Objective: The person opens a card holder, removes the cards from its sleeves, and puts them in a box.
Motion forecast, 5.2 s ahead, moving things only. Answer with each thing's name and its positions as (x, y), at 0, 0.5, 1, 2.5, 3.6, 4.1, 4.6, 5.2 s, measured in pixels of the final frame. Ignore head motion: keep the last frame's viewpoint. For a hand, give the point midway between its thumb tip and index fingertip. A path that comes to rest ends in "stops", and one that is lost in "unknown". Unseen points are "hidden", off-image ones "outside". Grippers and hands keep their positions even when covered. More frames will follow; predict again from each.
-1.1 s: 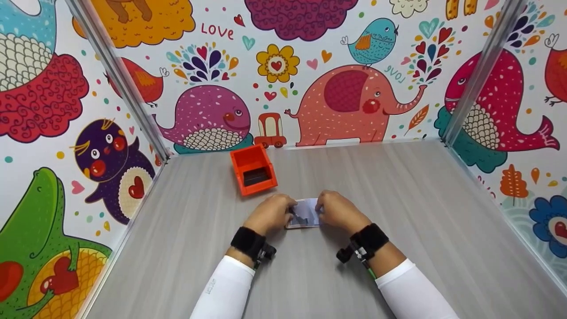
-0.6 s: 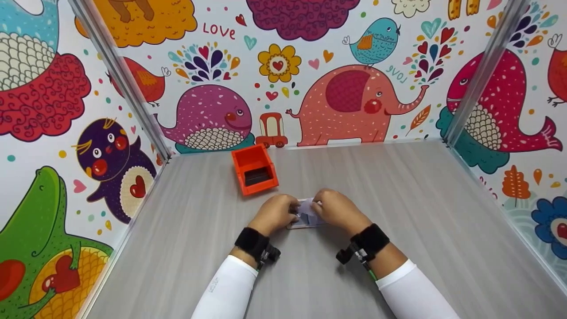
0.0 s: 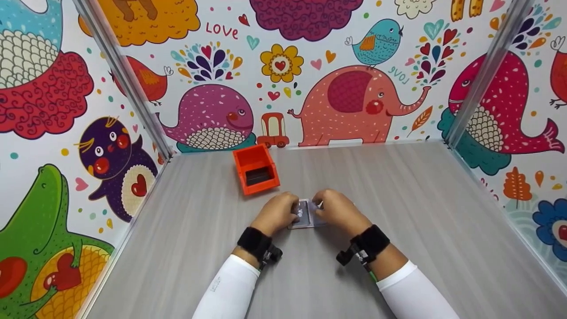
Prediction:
black card: (302, 213) (302, 213) (302, 213) (306, 209) (313, 191) (311, 191) (294, 178) (267, 174)
left hand: (296, 220) (295, 222) (295, 222) (299, 225) (298, 199) (304, 193) (290, 184) (262, 177)
right hand: (315, 211) (326, 204) (310, 209) (313, 210) (319, 198) (315, 200) (313, 207) (318, 217)

